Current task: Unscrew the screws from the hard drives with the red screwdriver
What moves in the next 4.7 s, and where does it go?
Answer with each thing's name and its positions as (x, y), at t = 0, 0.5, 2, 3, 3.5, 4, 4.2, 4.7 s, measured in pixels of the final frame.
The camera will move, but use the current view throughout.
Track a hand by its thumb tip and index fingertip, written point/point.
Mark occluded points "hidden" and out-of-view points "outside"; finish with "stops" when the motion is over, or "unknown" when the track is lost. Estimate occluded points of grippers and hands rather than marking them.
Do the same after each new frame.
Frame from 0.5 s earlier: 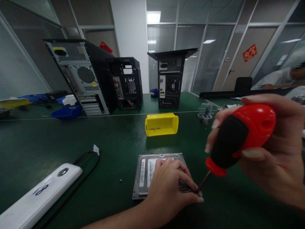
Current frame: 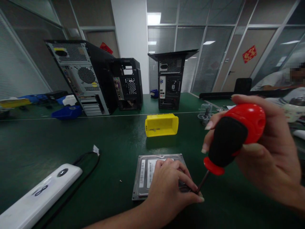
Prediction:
red and black screwdriver: (230, 139) (225, 137) (226, 138) (228, 136) (230, 138) (231, 136) (225, 135) (225, 135)
right hand: (238, 145)/(237, 100) (237, 136)/(227, 100) (236, 140)/(235, 101) (238, 133)/(224, 95) (240, 140)/(228, 102) (231, 140)/(234, 98) (227, 140)/(231, 93) (212, 147)/(233, 98)

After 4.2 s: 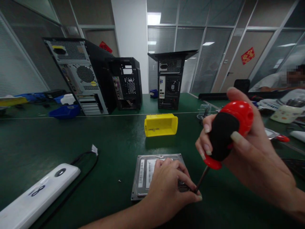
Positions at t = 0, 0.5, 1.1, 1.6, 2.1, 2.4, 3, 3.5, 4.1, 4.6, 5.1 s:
red and black screwdriver: (225, 135) (225, 135) (226, 133) (228, 135) (229, 135) (228, 134) (229, 136) (224, 135) (229, 137) (231, 137) (237, 140)
left hand: (205, 202)/(200, 195) (203, 204)/(198, 195) (204, 204)/(197, 196) (202, 207)/(196, 194) (205, 204)/(198, 196) stops
right hand: (227, 140)/(231, 93) (212, 147)/(233, 98) (214, 143)/(235, 96) (213, 145)/(240, 98) (211, 145)/(237, 97) (228, 139)/(237, 96) (221, 143)/(235, 102) (236, 136)/(233, 100) (225, 147)/(242, 104) (221, 146)/(248, 106) (240, 147)/(259, 102)

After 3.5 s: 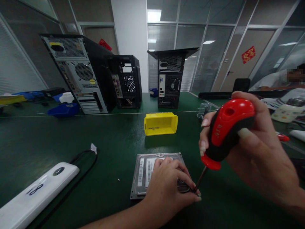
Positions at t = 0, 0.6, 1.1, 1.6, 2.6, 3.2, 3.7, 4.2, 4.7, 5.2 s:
red and black screwdriver: (225, 134) (232, 136) (233, 136) (240, 139) (233, 135) (233, 136) (233, 137) (239, 138) (237, 136) (233, 136)
right hand: (239, 135)/(236, 97) (227, 146)/(245, 102) (223, 145)/(251, 103) (243, 146)/(265, 99) (222, 136)/(247, 100) unknown

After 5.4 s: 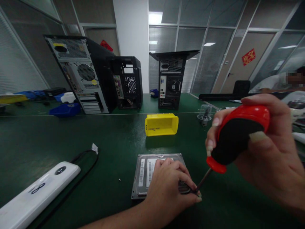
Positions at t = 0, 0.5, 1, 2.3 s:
red and black screwdriver: (234, 138) (237, 137) (233, 136) (227, 135)
right hand: (250, 138)/(247, 104) (243, 136)/(253, 104) (242, 131)/(241, 97) (241, 129)/(239, 97)

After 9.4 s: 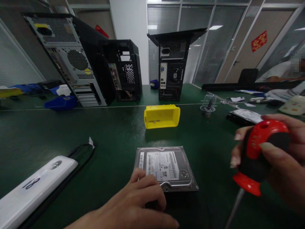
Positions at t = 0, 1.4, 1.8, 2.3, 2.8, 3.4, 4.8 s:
red and black screwdriver: hidden (231, 159) (224, 168) (205, 119) (207, 117) (217, 112) (221, 123)
left hand: (169, 224)/(179, 221) (161, 191)/(162, 193) (160, 183)/(165, 186) (168, 190)/(173, 168) (166, 193)/(170, 168) (163, 181)/(171, 170) (166, 191)/(164, 149)

